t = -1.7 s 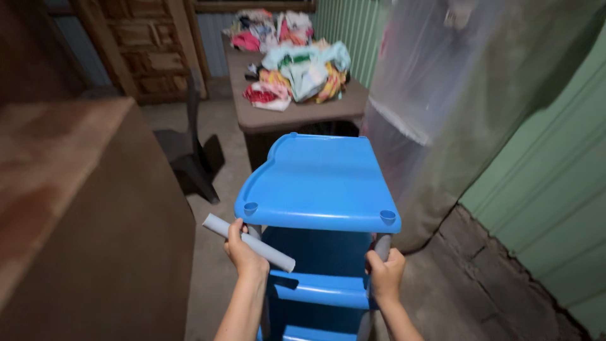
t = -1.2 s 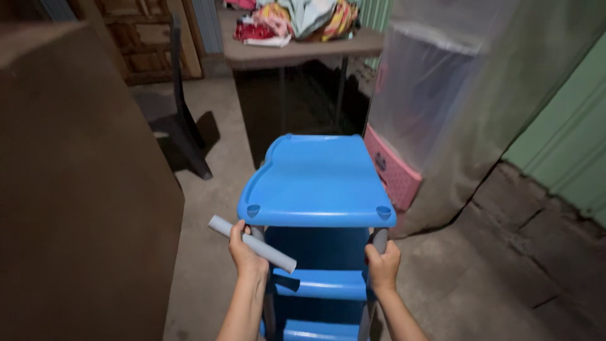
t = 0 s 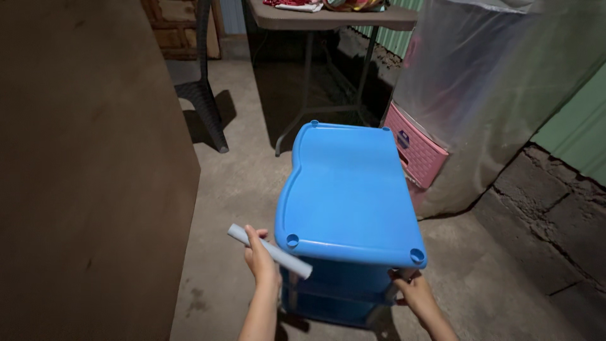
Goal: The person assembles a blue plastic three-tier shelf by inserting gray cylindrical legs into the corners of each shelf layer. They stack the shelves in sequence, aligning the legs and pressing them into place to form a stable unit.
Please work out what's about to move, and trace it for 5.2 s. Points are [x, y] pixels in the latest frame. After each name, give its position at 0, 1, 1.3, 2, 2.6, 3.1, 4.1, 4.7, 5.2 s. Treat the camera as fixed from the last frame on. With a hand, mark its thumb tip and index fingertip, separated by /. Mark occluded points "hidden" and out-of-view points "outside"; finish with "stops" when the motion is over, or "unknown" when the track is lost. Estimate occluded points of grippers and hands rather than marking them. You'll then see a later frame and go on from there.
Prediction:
blue plastic shelf unit: [347, 218] [364, 202] stops
gray cylindrical leg: [270, 251] [365, 202] [338, 205] [323, 216] [324, 211] [327, 216] [328, 201] [323, 207] [322, 207]
left hand: [250, 228]/[268, 232] [321, 231]/[315, 221] [328, 245]/[319, 222] [326, 248]/[322, 233] [328, 250]/[319, 232] [313, 232]/[303, 202] [345, 185]/[336, 191] [343, 195]/[333, 195] [343, 189]/[333, 200]
right hand: [396, 280]/[396, 276] [363, 185]/[364, 186] [330, 191]/[334, 191] [306, 203]/[309, 195] [302, 196]/[313, 200] [339, 210]/[326, 211] [337, 222]/[342, 222] stops

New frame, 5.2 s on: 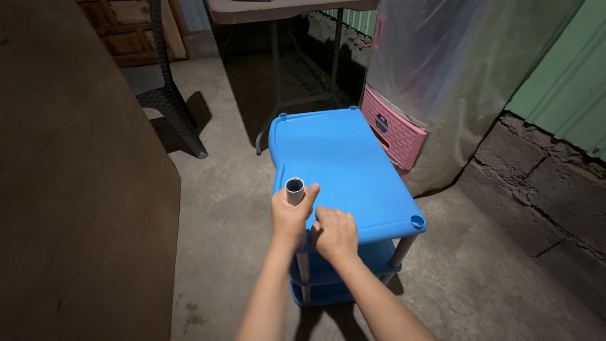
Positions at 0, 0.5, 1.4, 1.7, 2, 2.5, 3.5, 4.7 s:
gray cylindrical leg: [296, 210] [294, 207] [293, 210] [294, 212] [293, 214] [290, 214] [329, 231] [329, 231]
left hand: [316, 188]/[307, 201] [312, 186]/[299, 190] [308, 184]/[300, 196] [312, 193]/[304, 206] [315, 198]/[304, 203] [310, 195]/[301, 208] [254, 166]/[284, 172] outside
right hand: [317, 223]/[320, 220] [314, 222]/[318, 222] [312, 223]/[318, 221] [315, 225]/[319, 223] [313, 226]/[317, 224] [311, 227]/[315, 224] [326, 165]/[320, 170] outside

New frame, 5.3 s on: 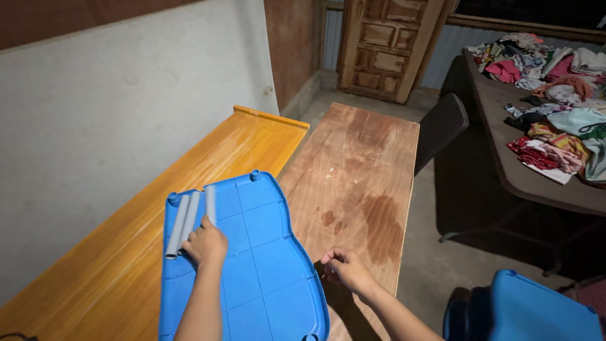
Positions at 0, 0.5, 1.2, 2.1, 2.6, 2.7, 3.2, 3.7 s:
gray cylindrical leg: [210, 208] [469, 234] outside outside outside outside outside outside
left hand: [214, 230]/[204, 217] [420, 246]/[428, 232] outside outside outside outside outside outside
right hand: [329, 262]/[324, 263] [507, 252]/[519, 228] outside outside outside outside outside outside

